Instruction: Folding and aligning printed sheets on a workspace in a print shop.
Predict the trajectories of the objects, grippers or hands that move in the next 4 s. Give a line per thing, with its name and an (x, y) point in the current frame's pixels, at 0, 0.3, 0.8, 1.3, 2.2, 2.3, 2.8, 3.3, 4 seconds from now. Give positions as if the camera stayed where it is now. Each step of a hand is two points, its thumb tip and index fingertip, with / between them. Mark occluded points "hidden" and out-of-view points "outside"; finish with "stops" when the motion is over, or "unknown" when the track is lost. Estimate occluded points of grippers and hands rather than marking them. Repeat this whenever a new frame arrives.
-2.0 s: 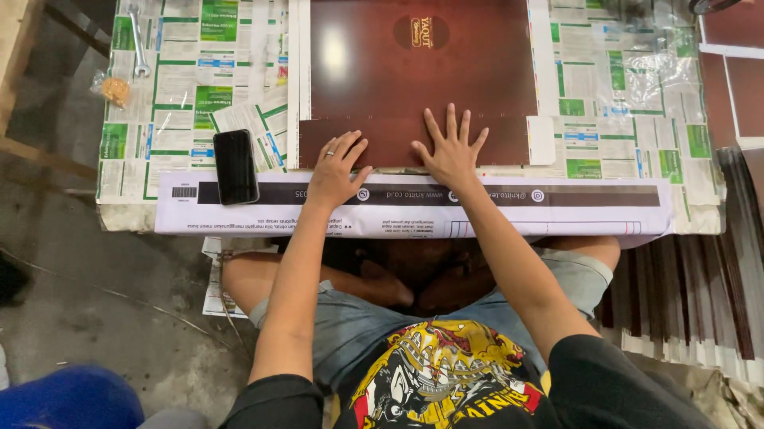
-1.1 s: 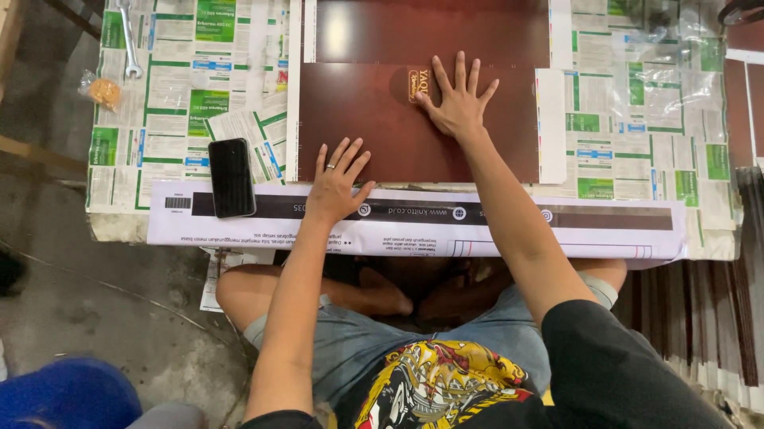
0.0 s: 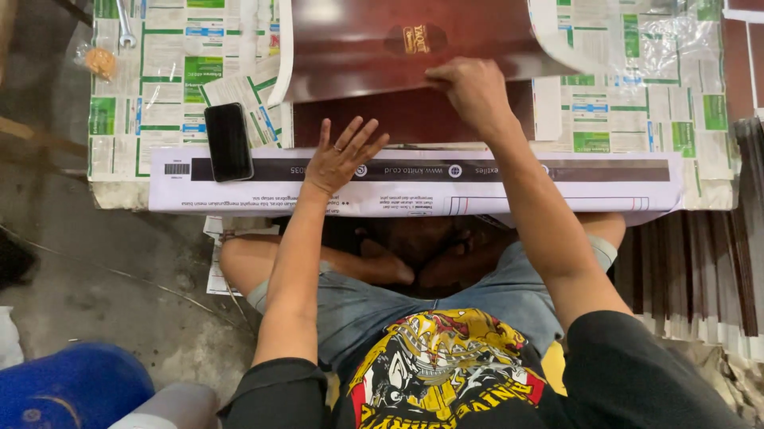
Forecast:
maroon printed sheet: (414, 43) (409, 43) (415, 39) (415, 20) outside hidden hidden hidden hidden
maroon printed sheet: (412, 119) (412, 119) (412, 119) (412, 119) (412, 119) (412, 119) (419, 32) (411, 41) (418, 16)
left hand: (354, 142)/(380, 130) (366, 148)/(369, 132) (369, 149)/(372, 131) (370, 150)/(373, 129) (369, 151)/(371, 129) (368, 149)/(370, 128) (359, 142)/(378, 127) (367, 147)/(369, 128) (368, 149)/(370, 125)
right hand: (432, 96)/(425, 77) (418, 118)/(421, 91) (412, 109)/(427, 73) (406, 71)/(426, 32) (398, 81)/(419, 40) (398, 114)/(416, 70) (432, 101)/(423, 85) (411, 131)/(421, 98) (408, 74)/(426, 35)

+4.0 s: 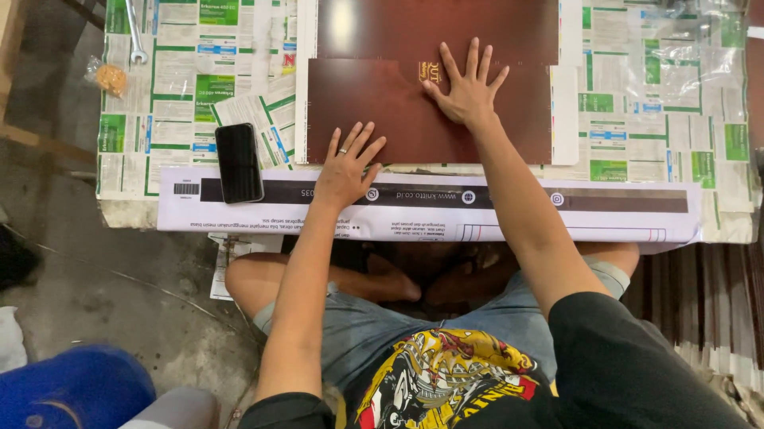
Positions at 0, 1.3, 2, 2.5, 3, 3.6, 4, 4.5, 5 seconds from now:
maroon printed sheet: (427, 112) (438, 92) (430, 71) (434, 36) (433, 11) hidden hidden hidden hidden
maroon printed sheet: hidden hidden (420, 134) (420, 134) (420, 134) (420, 134) (440, 66) (431, 49) (436, 37)
right hand: (423, 86)/(443, 44) (431, 163)/(429, 122) (420, 158)/(435, 116) (420, 112)/(441, 70) (419, 76)/(441, 35) (414, 132)/(434, 84) (441, 146)/(439, 119) (427, 148)/(435, 114) (423, 116)/(443, 78)

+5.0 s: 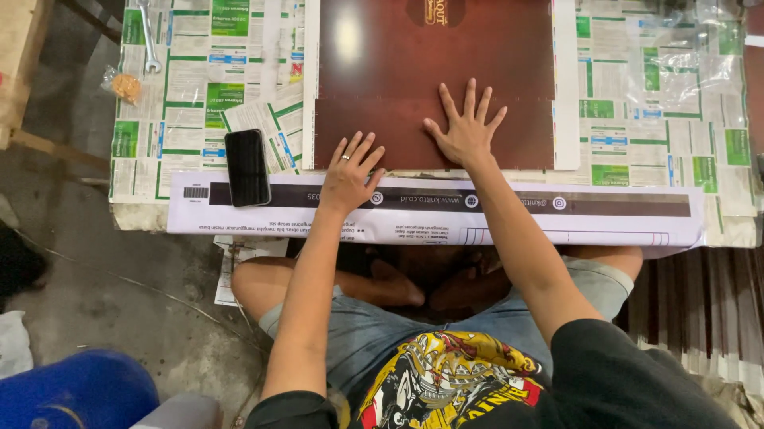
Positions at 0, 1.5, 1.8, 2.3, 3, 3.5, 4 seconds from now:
maroon printed sheet: (427, 135) (443, 88) (442, 70) (438, 65) (437, 36) (431, 29) hidden
right hand: (424, 121)/(443, 85) (441, 159)/(441, 129) (441, 136)/(445, 114) (427, 153)/(444, 116) (424, 94)/(446, 53) (422, 72)/(444, 32) (424, 174)/(437, 128)

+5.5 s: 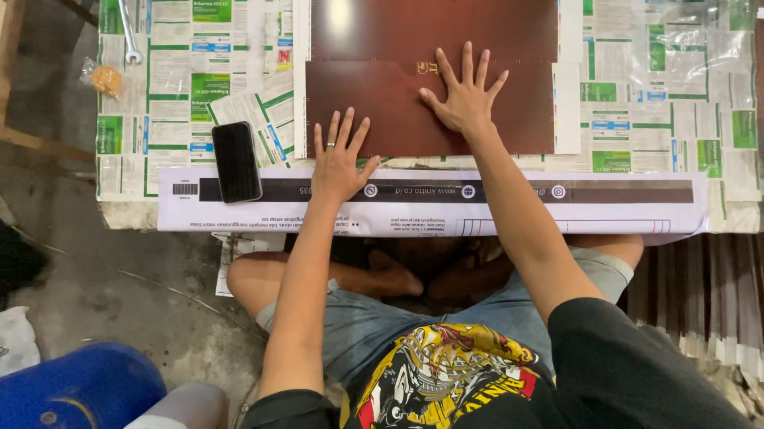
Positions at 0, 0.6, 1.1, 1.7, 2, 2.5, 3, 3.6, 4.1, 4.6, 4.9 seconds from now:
maroon printed sheet: (432, 30) outside hidden hidden hidden hidden hidden hidden hidden hidden hidden
maroon printed sheet: (427, 110) (427, 110) (427, 110) (432, 57) (429, 62) (432, 23) outside hidden hidden hidden hidden
maroon printed sheet: hidden hidden hidden (423, 156) (423, 156) (423, 156) (423, 156) (436, 83) (437, 71) (429, 57) (430, 43)
left hand: (378, 158)/(366, 119) (377, 156)/(365, 118) (373, 153)/(361, 122) (376, 160)/(367, 132) (371, 154)/(363, 131) (375, 158)/(365, 130) (377, 158)/(365, 132) (373, 151)/(360, 129) (369, 159)/(368, 144) (368, 159)/(370, 141) (371, 157)/(372, 123)
right hand: (420, 93)/(440, 50) (414, 49)/(435, 5) (419, 155)/(428, 110) (438, 133)/(439, 107) (426, 152)/(440, 111) (426, 95)/(445, 52) (422, 57)/(442, 13) (432, 163)/(426, 126) (437, 123)/(447, 89) (431, 125)/(447, 85) (427, 111)/(447, 69)

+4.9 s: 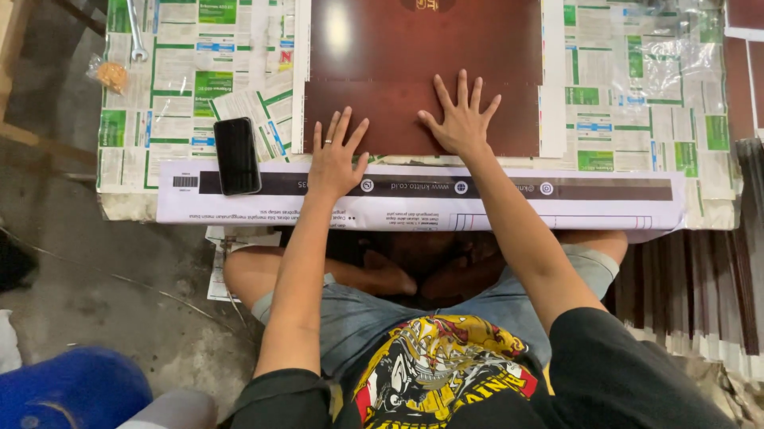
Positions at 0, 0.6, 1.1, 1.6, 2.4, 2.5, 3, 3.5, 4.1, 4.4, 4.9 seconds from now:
maroon printed sheet: (425, 38) (428, 13) outside hidden hidden hidden hidden hidden hidden hidden hidden
maroon printed sheet: (418, 119) (418, 119) (418, 119) (429, 68) (419, 44) (423, 41) (425, 21) (424, 10) hidden hidden hidden
maroon printed sheet: hidden hidden hidden hidden (414, 115) (414, 115) (414, 115) (414, 115) (414, 115) (440, 67) (429, 61)
left hand: (366, 156)/(368, 123) (370, 159)/(367, 126) (369, 155)/(365, 126) (369, 151)/(371, 128) (370, 159)/(372, 131) (371, 160)/(370, 129) (372, 159)/(370, 132) (372, 161)/(367, 133) (377, 157)/(364, 120) (385, 171)/(384, 138) (385, 170)/(380, 139)
right hand: (419, 115)/(439, 77) (420, 84)/(440, 45) (412, 79)/(434, 38) (438, 149)/(434, 121) (418, 140)/(433, 102) (420, 128)/(436, 91) (421, 86)/(438, 48) (416, 71)/(435, 32) (420, 162)/(422, 117) (440, 113)/(447, 93) (425, 148)/(438, 111)

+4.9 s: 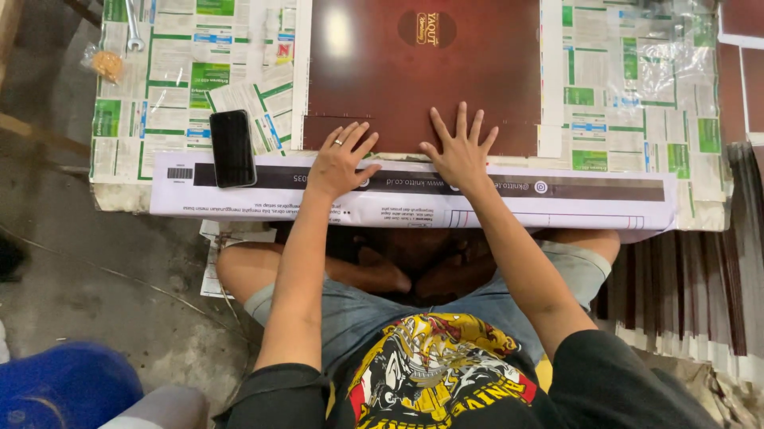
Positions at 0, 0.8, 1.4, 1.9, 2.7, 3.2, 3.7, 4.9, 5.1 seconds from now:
maroon printed sheet: (425, 52) (434, 12) (434, 2) hidden hidden hidden hidden hidden hidden
maroon printed sheet: (412, 137) (412, 137) (412, 137) (412, 137) (483, 79) (445, 45) (428, 20) outside hidden
maroon printed sheet: hidden hidden hidden hidden (417, 130) (417, 130) (417, 130) (417, 130) (444, 68)
left hand: (379, 162)/(374, 131) (379, 165)/(375, 134) (376, 165)/(371, 132) (366, 154)/(357, 125) (371, 164)/(373, 134) stops
right hand: (419, 141)/(432, 104) (420, 78)/(438, 41) (421, 57)/(441, 21) (411, 153)/(427, 99) (421, 125)/(432, 127) (421, 138)/(426, 107) (416, 112)/(431, 74) (404, 152)/(416, 102) (408, 162)/(414, 114)

